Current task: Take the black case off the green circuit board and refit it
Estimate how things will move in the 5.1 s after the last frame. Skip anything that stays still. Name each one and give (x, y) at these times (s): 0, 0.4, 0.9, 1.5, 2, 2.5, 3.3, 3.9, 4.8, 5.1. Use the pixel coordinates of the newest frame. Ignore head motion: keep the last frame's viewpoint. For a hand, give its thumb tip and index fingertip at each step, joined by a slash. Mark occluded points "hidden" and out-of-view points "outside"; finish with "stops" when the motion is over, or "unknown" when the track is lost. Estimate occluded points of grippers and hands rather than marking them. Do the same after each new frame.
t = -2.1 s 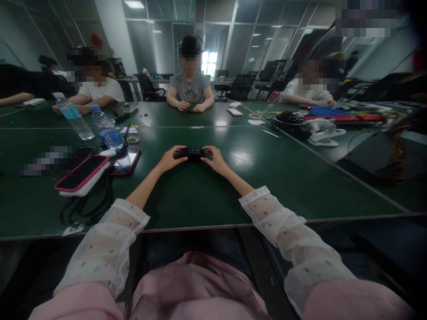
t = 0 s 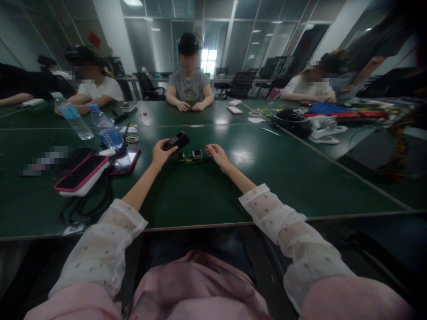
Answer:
black plastic case: (176, 141) (177, 149) (175, 145) (190, 149) (191, 153) stops
left hand: (177, 148)/(170, 140) (177, 155)/(172, 146) (176, 150)/(169, 143) (191, 155)/(187, 143) (191, 159)/(188, 148) (192, 159)/(189, 146) (191, 162)/(188, 143) (187, 163)/(186, 145) (186, 163)/(186, 149) (186, 162)/(186, 150)
right hand: (208, 145)/(206, 146) (208, 156)/(208, 152) (208, 156)/(208, 151) (208, 156)/(207, 152) (208, 156)/(207, 152) (209, 156)/(208, 151) (208, 156)/(208, 151) (210, 154)/(207, 148) (199, 161)/(199, 146) (199, 161)/(199, 148)

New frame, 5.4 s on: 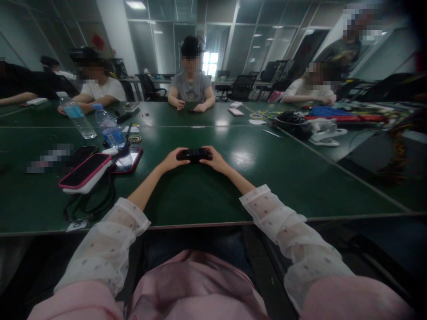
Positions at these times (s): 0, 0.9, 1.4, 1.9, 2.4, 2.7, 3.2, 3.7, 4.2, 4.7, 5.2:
black plastic case: (194, 154) (194, 155) (194, 155) (194, 155) (195, 154) (194, 153) (180, 142) (181, 149) (181, 149) (189, 147) (192, 149)
left hand: (189, 162)/(188, 150) (190, 163)/(188, 150) (189, 163)/(188, 150) (190, 163)/(188, 151) (190, 160)/(188, 149) (190, 158)/(187, 148) (179, 146)/(172, 141) (180, 155)/(173, 147) (180, 155)/(174, 146) (188, 152)/(182, 143) (190, 155)/(186, 145)

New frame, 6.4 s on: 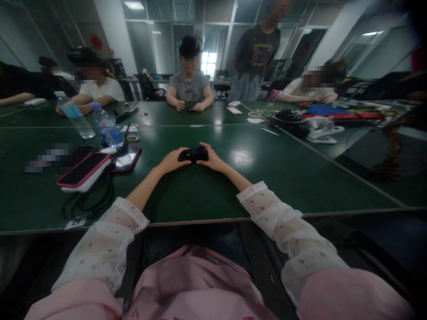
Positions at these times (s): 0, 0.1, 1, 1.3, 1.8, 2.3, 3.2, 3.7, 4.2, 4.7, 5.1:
black plastic case: (193, 155) (193, 155) (182, 149) (189, 150) (196, 150) (194, 153) (196, 152) (207, 142) (209, 147) stops
left hand: (190, 162)/(189, 149) (190, 162)/(189, 149) (183, 156)/(176, 148) (187, 152)/(182, 155) (190, 161)/(194, 158) (189, 160)/(188, 149) (188, 161)/(185, 146) (187, 163)/(187, 149) (187, 163)/(188, 149) (186, 162)/(188, 149) (185, 160)/(186, 149)
right hand: (198, 163)/(200, 143) (197, 163)/(200, 142) (199, 159)/(201, 143) (198, 158)/(200, 144) (195, 161)/(196, 147) (200, 159)/(197, 150) (199, 159)/(200, 148) (208, 147)/(214, 140) (209, 153)/(214, 144) stops

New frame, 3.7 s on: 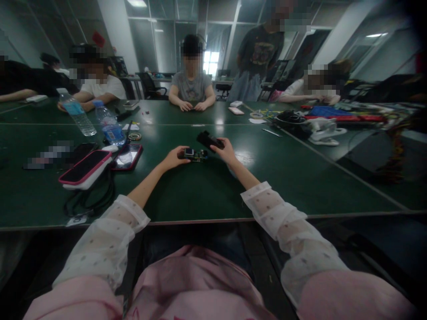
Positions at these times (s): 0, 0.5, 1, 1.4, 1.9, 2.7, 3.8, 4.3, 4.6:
black plastic case: (210, 141) (211, 147) (211, 147) (210, 147) (210, 147) (205, 141) (194, 154) stops
right hand: (211, 146)/(216, 139) (212, 152)/(217, 144) (212, 153)/(216, 144) (211, 153)/(216, 144) (211, 153)/(216, 143) (206, 147)/(211, 137) (199, 162)/(201, 150) (199, 162)/(199, 149) (198, 162)/(199, 145)

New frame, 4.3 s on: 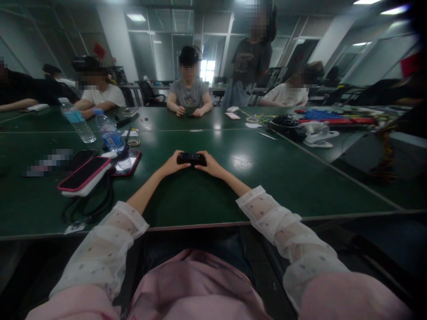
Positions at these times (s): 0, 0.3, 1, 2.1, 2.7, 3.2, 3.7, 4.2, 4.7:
black plastic case: (191, 159) (193, 159) (192, 159) (191, 157) (208, 146) (209, 151) (208, 151) (207, 151) (195, 146)
left hand: (189, 165)/(185, 154) (191, 165)/(185, 150) (190, 164)/(181, 144) (186, 166)/(180, 156) (184, 165)/(180, 158) stops

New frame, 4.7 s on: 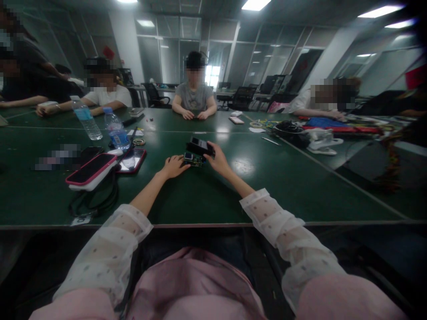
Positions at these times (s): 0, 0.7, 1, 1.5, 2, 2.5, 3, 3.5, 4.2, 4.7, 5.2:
black plastic case: (201, 147) (195, 160) (195, 159) (195, 159) (196, 158) (200, 153) (221, 145) (219, 151) (219, 150) (217, 145) (199, 153)
left hand: (190, 165)/(188, 159) (191, 167)/(185, 150) (190, 165)/(185, 154) stops
right hand: (205, 155)/(207, 142) (202, 167)/(199, 154) (202, 167)/(200, 154) (201, 166)/(201, 154) (201, 165)/(201, 154) (203, 160)/(205, 148) (221, 150)/(228, 143) (217, 155)/(227, 147) (218, 155)/(228, 146) (217, 151)/(224, 143) (203, 160)/(204, 147)

